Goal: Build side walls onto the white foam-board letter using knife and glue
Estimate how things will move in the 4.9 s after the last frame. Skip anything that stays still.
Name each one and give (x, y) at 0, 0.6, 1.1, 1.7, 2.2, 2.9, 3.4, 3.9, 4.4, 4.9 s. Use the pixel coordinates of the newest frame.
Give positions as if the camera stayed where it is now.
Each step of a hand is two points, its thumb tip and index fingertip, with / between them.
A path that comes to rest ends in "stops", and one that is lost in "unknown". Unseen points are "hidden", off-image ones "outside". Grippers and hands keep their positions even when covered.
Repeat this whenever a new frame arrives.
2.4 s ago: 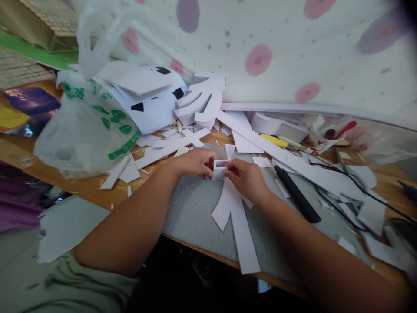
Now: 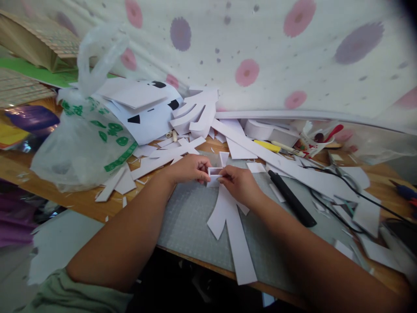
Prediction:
white foam-board letter: (227, 203) (227, 203) (227, 203) (227, 203) (227, 202) (227, 202) (227, 201) (225, 197) (226, 196) (227, 193)
left hand: (211, 181)/(209, 175) (208, 184)/(209, 174) (209, 184)/(208, 175) (207, 185)/(208, 176) (208, 182)/(208, 177) (210, 180)/(209, 175) (205, 184)/(206, 179) (204, 184)/(205, 180) (204, 175)/(204, 179) (205, 170)/(208, 173)
right hand: (221, 179)/(220, 181) (221, 179)/(219, 180) (221, 179)/(219, 181) (222, 179)/(219, 180) (222, 179)/(219, 180) (221, 179)/(219, 180) (234, 169)/(232, 172) (238, 219)/(229, 212) (231, 243)/(221, 234) (244, 227)/(239, 213)

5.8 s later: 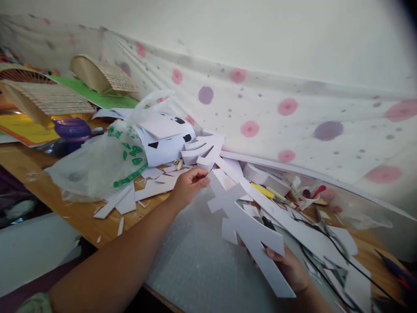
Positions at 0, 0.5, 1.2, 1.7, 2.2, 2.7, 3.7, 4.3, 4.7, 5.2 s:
white foam-board letter: (240, 219) (238, 218) (242, 217) (243, 217) (242, 219) (240, 222) (237, 224) (237, 220) (234, 215) (231, 213)
left hand: (210, 179)/(209, 177) (207, 176)/(207, 176) (207, 176)/(207, 174) (207, 176)/(205, 175) (209, 179)/(207, 172) (207, 176)/(204, 176) (201, 180)/(200, 178) (207, 176)/(204, 175) (212, 175)/(211, 179) (219, 178)/(210, 177)
right hand: (265, 251)/(252, 237) (264, 252)/(247, 241) (267, 242)/(251, 241) (270, 243)/(251, 241) (269, 248)/(250, 244) (265, 252)/(248, 243) (256, 258)/(240, 251) (258, 255)/(243, 246) (256, 247)/(240, 234) (252, 243)/(237, 233)

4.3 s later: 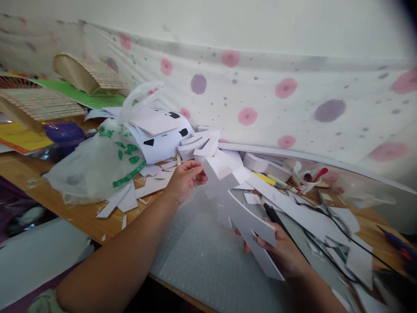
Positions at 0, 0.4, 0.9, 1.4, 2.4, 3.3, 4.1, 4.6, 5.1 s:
white foam-board letter: (236, 209) (233, 205) (228, 202) hidden (216, 239) (208, 272) (202, 274) (202, 272) (200, 276)
black utility knife: (277, 221) (277, 221) (277, 221) (272, 215) (274, 302) outside outside outside outside
left hand: (203, 168)/(201, 168) (207, 167)/(208, 171) (213, 169)/(204, 169) (169, 263)/(134, 277) (214, 268)/(199, 276) (205, 302)/outside (199, 304)/(185, 310) (196, 304)/(184, 310) (193, 307)/outside
right hand: (258, 241)/(243, 233) (255, 234)/(240, 222) (252, 230)/(237, 221) (268, 221)/(272, 209) outside/(252, 264) outside outside outside outside

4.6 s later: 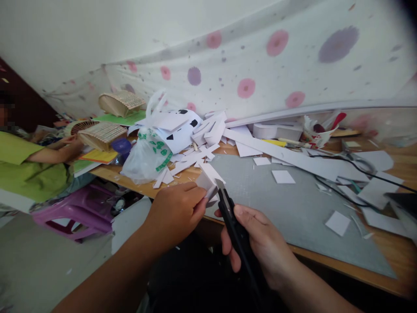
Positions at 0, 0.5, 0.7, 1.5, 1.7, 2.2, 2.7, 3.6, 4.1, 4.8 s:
white foam-board letter: (207, 189) (207, 191) (206, 191) (198, 231) (200, 232) (213, 250) (211, 254) (204, 256) (227, 214) (229, 144)
black utility knife: (238, 237) (237, 238) (237, 240) (251, 213) (256, 224) (303, 261) (301, 274) (267, 237) (312, 186) (289, 119)
left hand: (204, 198)/(201, 206) (203, 200)/(201, 208) (202, 200)/(200, 208) (204, 211)/(191, 223) (207, 213)/(192, 225) (217, 231)/(209, 239) (219, 217)/(219, 218) (218, 205)/(226, 214) (174, 155)/(174, 168) (226, 182)/(217, 159)
right hand: (233, 202)/(216, 218) (232, 205)/(216, 219) (231, 204)/(215, 220) (224, 206)/(230, 195) (222, 210)/(231, 199) (248, 231)/(246, 184) (245, 232)/(246, 186) (242, 219)/(239, 186) (292, 170)/(280, 147) (269, 101)/(284, 95)

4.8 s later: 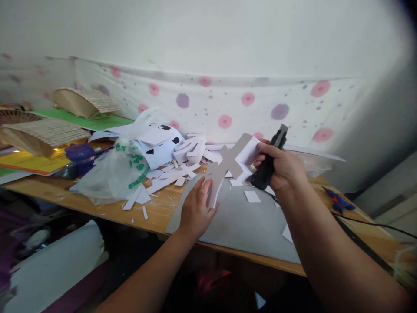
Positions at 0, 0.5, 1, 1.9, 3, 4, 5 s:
white foam-board letter: (223, 169) (198, 194) (207, 205) (203, 206) (211, 197) (205, 196) (205, 196)
black utility knife: (270, 159) (263, 182) (250, 190) (258, 184) (269, 190) (279, 185) (268, 188)
small square white foam-board piece: (252, 197) (252, 197) (252, 197) (252, 197) (252, 194) (242, 183) (239, 188)
left hand: (215, 201)/(210, 180) (199, 209)/(196, 202) (206, 217)/(202, 218) (201, 215)/(201, 201) (213, 199)/(211, 195) (252, 182)/(253, 178) (247, 193)/(238, 173)
right hand: (256, 144)/(263, 142) (252, 172)/(251, 173) (251, 195)/(248, 190) (257, 189)/(257, 181) (259, 197)/(248, 188) (254, 187)/(250, 189) (264, 185)/(267, 180)

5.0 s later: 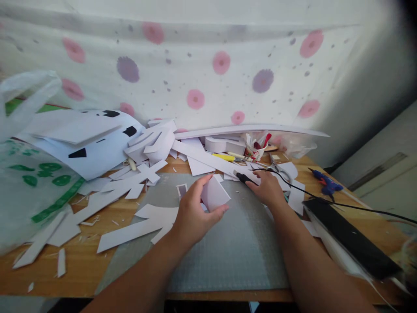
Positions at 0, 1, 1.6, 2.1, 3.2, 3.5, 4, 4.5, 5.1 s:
black utility knife: (253, 184) (242, 204) (243, 201) (243, 198) (243, 199) (244, 203) (252, 183) (253, 192) (244, 193)
small square white foam-board piece: (214, 195) (219, 204) (221, 209) (221, 210) (222, 213) (222, 215) (221, 210) (223, 210) (201, 184)
left hand: (224, 205)/(210, 176) (231, 227)/(219, 190) (231, 235)/(222, 194) (232, 243)/(223, 196) (232, 241)/(225, 196) (232, 243)/(224, 198) (230, 237)/(224, 194) (229, 231)/(226, 196) (195, 187)/(208, 179)
right hand: (247, 181)/(251, 173) (232, 201)/(234, 205) (235, 197)/(234, 200) (235, 192)/(235, 196) (234, 194)/(236, 200) (235, 197)/(235, 203) (240, 181)/(245, 189) (237, 194)/(237, 197) (244, 196)/(241, 188)

